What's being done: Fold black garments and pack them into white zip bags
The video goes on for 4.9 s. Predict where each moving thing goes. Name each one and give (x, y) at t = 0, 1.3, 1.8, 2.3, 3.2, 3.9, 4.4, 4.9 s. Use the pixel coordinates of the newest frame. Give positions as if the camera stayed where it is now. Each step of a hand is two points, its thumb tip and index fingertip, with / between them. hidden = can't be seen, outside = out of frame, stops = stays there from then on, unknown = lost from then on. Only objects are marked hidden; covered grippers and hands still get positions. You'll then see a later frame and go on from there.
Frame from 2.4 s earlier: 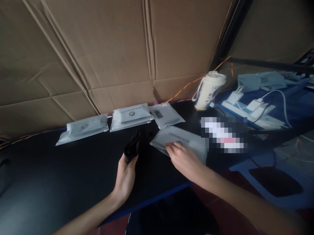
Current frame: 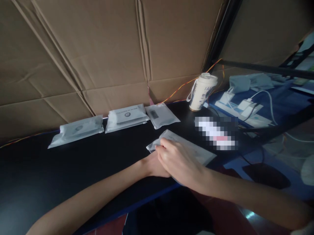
white zip bag with logo: hidden (165, 158) (162, 149) (169, 142) (166, 158) (168, 161) (150, 165) (107, 175)
left hand: (173, 161)/(174, 162) (141, 135)/(139, 136) (143, 139)/(143, 142) (160, 168)/(158, 172) (152, 159)/(151, 170) (154, 160)/(152, 169) (147, 163)/(145, 173) (112, 160)/(124, 166)

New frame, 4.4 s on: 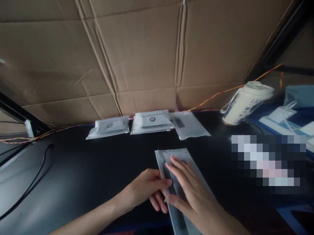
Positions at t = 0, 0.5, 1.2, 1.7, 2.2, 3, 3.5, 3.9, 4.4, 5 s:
white zip bag with logo: (183, 186) (152, 189) (152, 171) (87, 153) (100, 138) (99, 140) (104, 140) stops
filled white zip bag: (109, 127) (109, 127) (108, 127) (61, 124) (31, 132) (109, 128) stops
white zip bag with logo: (152, 120) (152, 120) (152, 120) (152, 120) (152, 120) (152, 120) (152, 120) (152, 119) (158, 120) (189, 169)
left hand: (176, 181)/(171, 190) (148, 175)/(157, 182) (111, 136)/(114, 136) (29, 125)/(34, 123) outside (107, 139)/(113, 137) (128, 133)/(127, 131) (153, 127)/(155, 127) (157, 119)/(157, 119) (198, 204)/(204, 191)
right hand: (167, 196)/(165, 163) (173, 188)/(159, 185) (166, 155)/(162, 156) (105, 151)/(102, 153) (109, 148)/(108, 148) (112, 144)/(111, 140) (115, 192)/(117, 174) outside/(153, 209) (202, 173)/(197, 157) (239, 200)/(234, 201)

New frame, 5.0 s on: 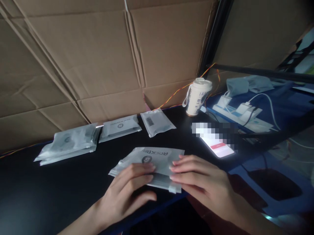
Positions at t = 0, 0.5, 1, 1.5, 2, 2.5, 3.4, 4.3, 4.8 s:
white zip bag with logo: (150, 164) (152, 170) (168, 167) (162, 171) (151, 172) (141, 170) (186, 160) stops
black garment: hidden hidden hidden hidden hidden hidden (140, 166) (136, 161) (145, 160)
left hand: (151, 195)/(153, 181) (161, 203)/(168, 192) (134, 166)/(138, 164) (129, 157)/(132, 156) (125, 158)/(123, 156) (126, 160)/(126, 161) (129, 170)/(121, 148) (149, 182)/(143, 169) (127, 158)/(131, 157)
right hand: (179, 181)/(173, 182) (183, 192)/(175, 197) (194, 195)/(183, 199) (177, 209)/(167, 215) (161, 159)/(163, 153) (145, 147)/(144, 148) (183, 143)/(191, 145) (167, 156)/(170, 139) (168, 154)/(171, 139)

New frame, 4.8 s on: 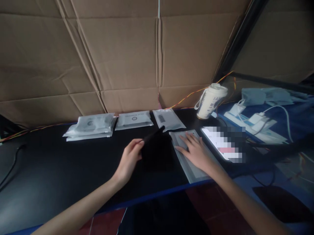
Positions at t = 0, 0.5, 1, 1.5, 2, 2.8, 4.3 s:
black garment: (156, 149) (139, 153) (139, 153) (147, 148) (148, 153) (131, 155) (123, 179)
left hand: (144, 143)/(146, 143) (105, 162)/(102, 158) (149, 151)/(149, 139) (154, 145)/(154, 137) (158, 146)/(156, 147) unknown
right hand: (177, 148)/(180, 136) (178, 147)/(180, 136) (178, 146)/(180, 137) (159, 133)/(159, 135) (157, 135)/(157, 137) (154, 141)/(158, 134) (169, 195)/(159, 195)

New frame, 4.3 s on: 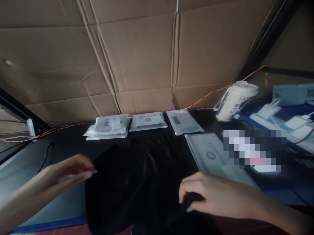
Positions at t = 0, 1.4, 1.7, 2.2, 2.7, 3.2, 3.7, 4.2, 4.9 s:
black garment: (140, 183) (147, 169) (147, 169) (147, 169) (147, 169) (147, 169) (147, 169) (143, 173) (147, 164)
left hand: (101, 172)/(102, 168) (151, 151)/(147, 137) (152, 151)/(148, 137) (155, 181)/(155, 159) (147, 186)/(149, 161) (117, 220)/(129, 204) (102, 212)/(111, 198) (106, 202)/(111, 189) (96, 164)/(94, 167)
right hand: (194, 209)/(182, 208) (155, 152)/(165, 135) (154, 149)/(162, 132) (159, 163)/(162, 142) (168, 191)/(166, 162) (169, 200)/(166, 163) (171, 214)/(167, 163) (198, 221)/(181, 191) (190, 149)/(188, 148)

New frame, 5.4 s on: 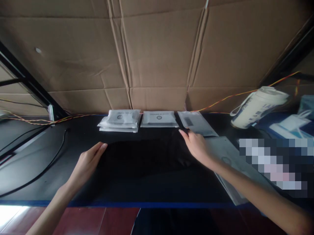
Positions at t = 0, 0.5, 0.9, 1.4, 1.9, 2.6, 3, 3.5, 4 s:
left hand: (108, 148)/(104, 157) (109, 145)/(107, 149) (112, 153)/(110, 151) (103, 146)/(102, 144) (112, 138)/(108, 138) (153, 161)/(156, 146) (131, 170)/(136, 152) (101, 160)/(100, 154) (115, 142)/(119, 147)
right hand: (181, 132)/(183, 135) (184, 134)/(189, 135) (182, 135)/(188, 136) (184, 138)/(186, 135) (185, 139)/(183, 130) (170, 152)/(172, 139) stops

